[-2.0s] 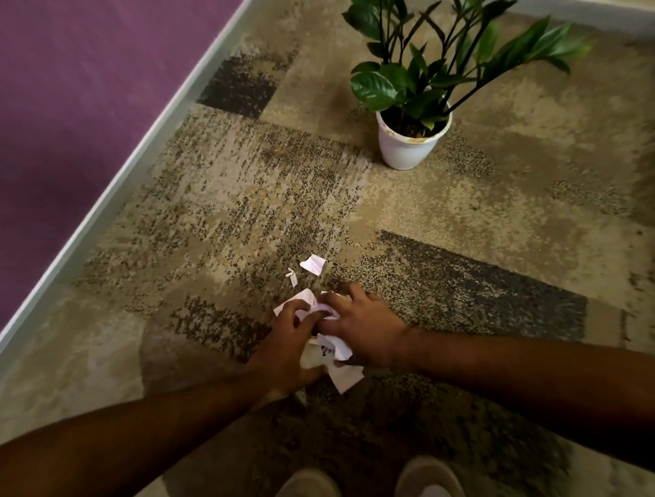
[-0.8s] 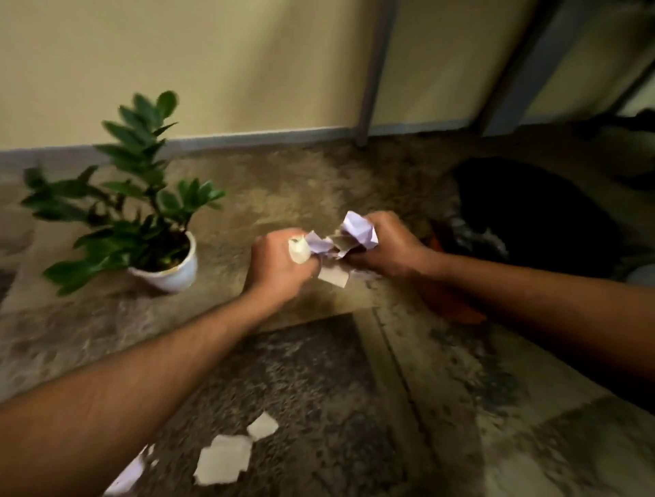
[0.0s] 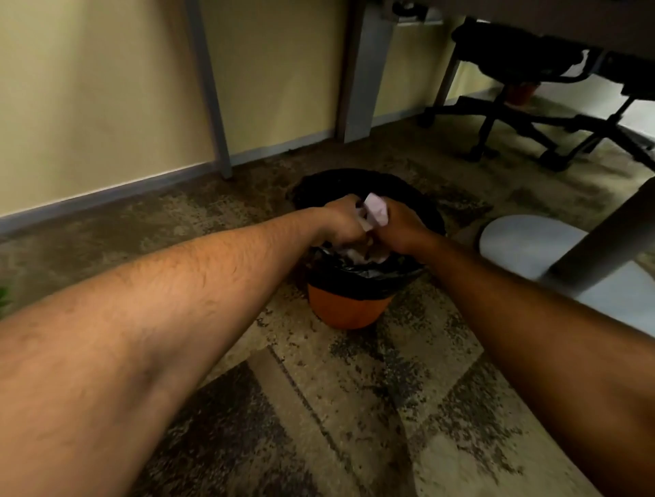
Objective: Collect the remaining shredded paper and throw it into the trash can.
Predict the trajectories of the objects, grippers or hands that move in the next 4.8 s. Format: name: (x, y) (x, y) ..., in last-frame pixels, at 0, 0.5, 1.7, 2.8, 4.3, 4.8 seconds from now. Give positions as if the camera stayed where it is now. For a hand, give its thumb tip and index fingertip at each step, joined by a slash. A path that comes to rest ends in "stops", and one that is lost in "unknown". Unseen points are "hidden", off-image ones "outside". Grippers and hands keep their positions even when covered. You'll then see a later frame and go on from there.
crumpled bunch of paper scraps: (372, 215) (350, 249) hidden hidden hidden hidden
left hand: (371, 243)/(370, 223) (325, 200)/(338, 194) outside outside outside outside
right hand: (362, 222)/(365, 205) (344, 197)/(343, 204) outside outside outside outside

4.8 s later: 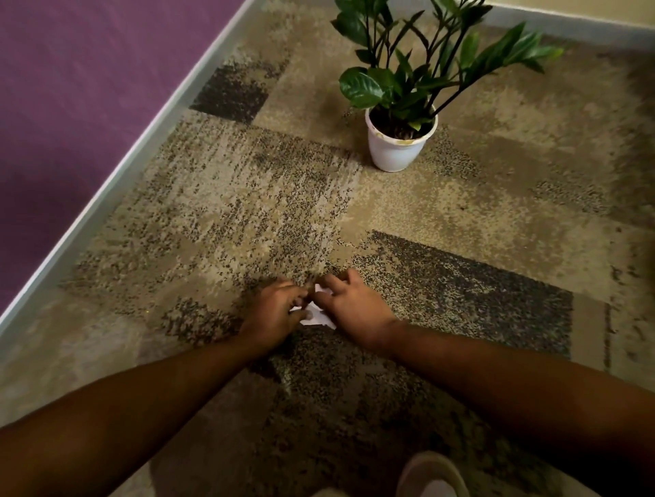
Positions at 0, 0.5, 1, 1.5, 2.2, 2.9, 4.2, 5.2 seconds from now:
small bunch of torn paper scraps: (316, 313) (336, 304) (381, 277) (396, 287) (402, 291) (404, 247) outside outside
left hand: (311, 316)/(310, 300) (301, 305)/(309, 294) (302, 294)/(316, 289) (337, 329)/(331, 307) (308, 311)/(304, 301) (351, 267)/(344, 258) outside outside
right hand: (331, 313)/(309, 288) (356, 293)/(344, 290) (387, 272)/(378, 270) (395, 284)/(397, 284) (399, 292)/(399, 288) (395, 229)/(394, 233) outside outside

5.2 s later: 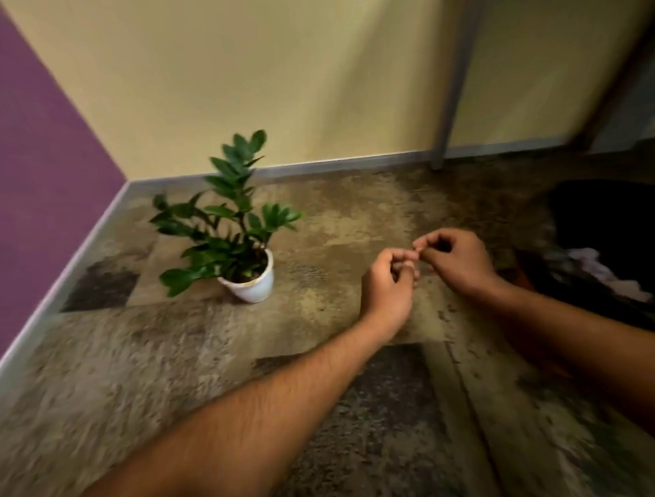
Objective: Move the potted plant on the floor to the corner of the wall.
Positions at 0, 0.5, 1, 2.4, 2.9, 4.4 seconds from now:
green plant in white pot: (241, 256) (241, 256) (246, 260) (246, 263) (190, 168) (42, 32)
left hand: (408, 266)/(417, 260) (244, 325)/(241, 302) (240, 311)/(243, 281) (228, 284)/(233, 279) (143, 190)/(150, 156) outside
right hand: (416, 251)/(413, 248) (286, 316)/(276, 295) (266, 291)/(257, 277) (258, 280)/(253, 274) (199, 167)/(183, 158) outside/(28, 4)

